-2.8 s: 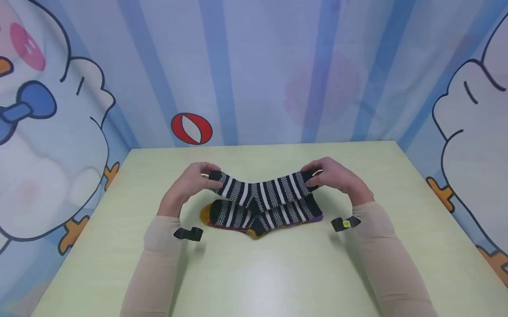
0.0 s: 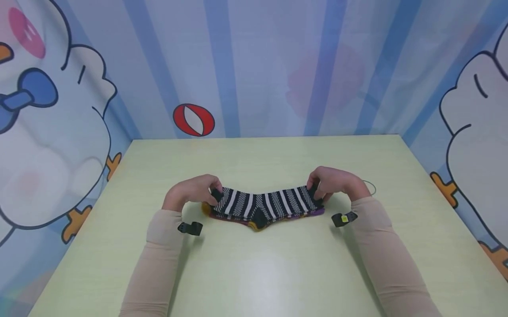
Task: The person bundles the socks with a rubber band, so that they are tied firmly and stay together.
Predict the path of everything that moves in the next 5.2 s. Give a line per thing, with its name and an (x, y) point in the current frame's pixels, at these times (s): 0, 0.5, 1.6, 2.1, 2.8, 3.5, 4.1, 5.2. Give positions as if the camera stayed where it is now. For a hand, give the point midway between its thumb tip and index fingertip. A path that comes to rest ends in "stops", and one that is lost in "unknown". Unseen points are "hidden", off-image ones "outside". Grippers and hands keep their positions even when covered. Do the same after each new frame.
stack of colorful socks: (262, 218) (262, 218) (262, 216) (262, 214) (265, 209) (265, 204) stops
left hand: (222, 195) (222, 198) (222, 199) (222, 200) (228, 192) (271, 184) (296, 200) (309, 203)
right hand: (308, 191) (307, 194) (300, 200) (302, 202) (303, 196) (336, 180) (350, 181) (350, 187)

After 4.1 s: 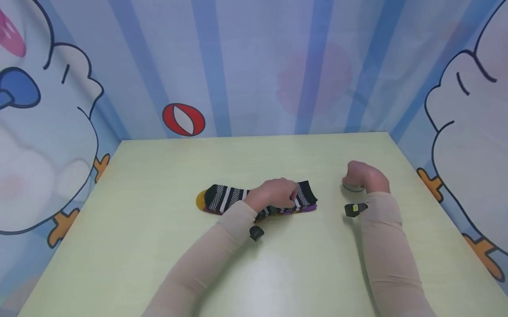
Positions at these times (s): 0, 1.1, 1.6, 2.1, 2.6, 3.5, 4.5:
black and white striped sock: (242, 196) (253, 199) (255, 201) (248, 202) (245, 202) (244, 203) (240, 203)
stack of colorful socks: (241, 198) (253, 203) (255, 203) (248, 205) (245, 205) (244, 206) (240, 205)
thin rubber band: (352, 187) (353, 187) (353, 188) (352, 188) (345, 172) (346, 159) (346, 159)
left hand: (287, 198) (300, 201) (303, 199) (289, 199) (285, 198) stops
right hand: (340, 178) (340, 184) (339, 184) (340, 183) (336, 167) (342, 150) (333, 153)

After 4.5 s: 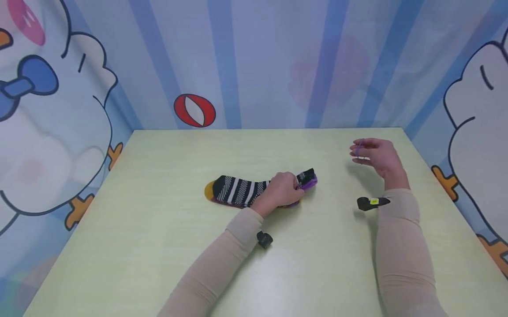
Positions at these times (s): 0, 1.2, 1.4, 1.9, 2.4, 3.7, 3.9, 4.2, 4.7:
thin rubber band: (358, 153) (312, 170) (306, 172) (298, 179) (298, 185) (300, 189) stops
right hand: (344, 148) (304, 172) (298, 173) (290, 177) (290, 185) (293, 177) (293, 178) (295, 177) (300, 173)

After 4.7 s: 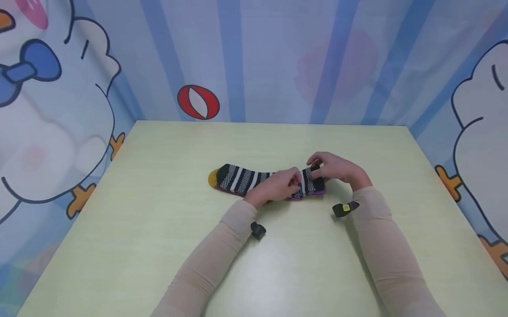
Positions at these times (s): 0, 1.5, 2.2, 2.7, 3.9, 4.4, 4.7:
black and white striped sock: (253, 180) (252, 180) (249, 179) (242, 176) (238, 174) stops
stack of colorful socks: (252, 182) (251, 183) (249, 182) (263, 191) stops
thin rubber band: (302, 186) (303, 182) (302, 179) (303, 179) (303, 156) (297, 157) (290, 166)
left hand: (295, 184) (292, 173) (284, 170) (280, 169) stops
right hand: (303, 169) (299, 159) (299, 173) (306, 183) (307, 145) (287, 152) (280, 164)

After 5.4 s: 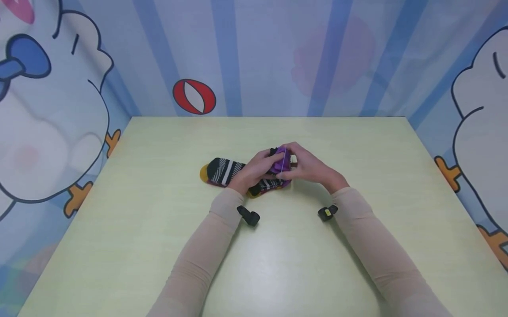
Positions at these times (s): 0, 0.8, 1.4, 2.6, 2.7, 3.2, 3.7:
black and white striped sock: (236, 169) (235, 168) (242, 169) (250, 171) stops
stack of colorful socks: (261, 185) (260, 186) (263, 188) (253, 173) stops
thin rubber band: (285, 162) (287, 160) (294, 165) (304, 167) stops
left hand: (280, 154) (277, 159) (289, 168) (290, 170) stops
right hand: (276, 163) (281, 161) (286, 165) (301, 167) (303, 168) (306, 170) (305, 173)

